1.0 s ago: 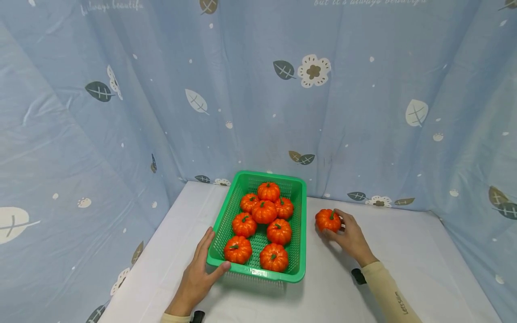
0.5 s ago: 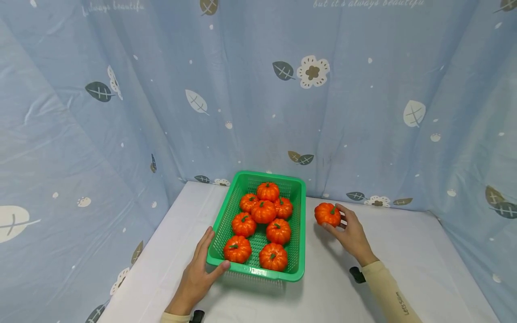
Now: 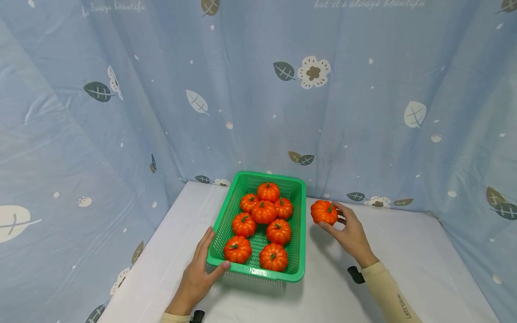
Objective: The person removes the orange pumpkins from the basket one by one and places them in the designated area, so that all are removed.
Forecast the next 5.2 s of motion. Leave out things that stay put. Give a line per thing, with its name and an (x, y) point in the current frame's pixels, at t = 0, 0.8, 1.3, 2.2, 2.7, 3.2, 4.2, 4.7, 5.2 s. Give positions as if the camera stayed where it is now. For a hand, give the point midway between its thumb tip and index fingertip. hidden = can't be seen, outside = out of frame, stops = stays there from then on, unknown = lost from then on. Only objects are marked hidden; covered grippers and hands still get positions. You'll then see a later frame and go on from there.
small orange pumpkin: (324, 213) (312, 210) (299, 212) (276, 224) (266, 228) (261, 232) stops
right hand: (326, 214) (315, 213) (300, 214) (276, 226) (265, 230) (258, 235) stops

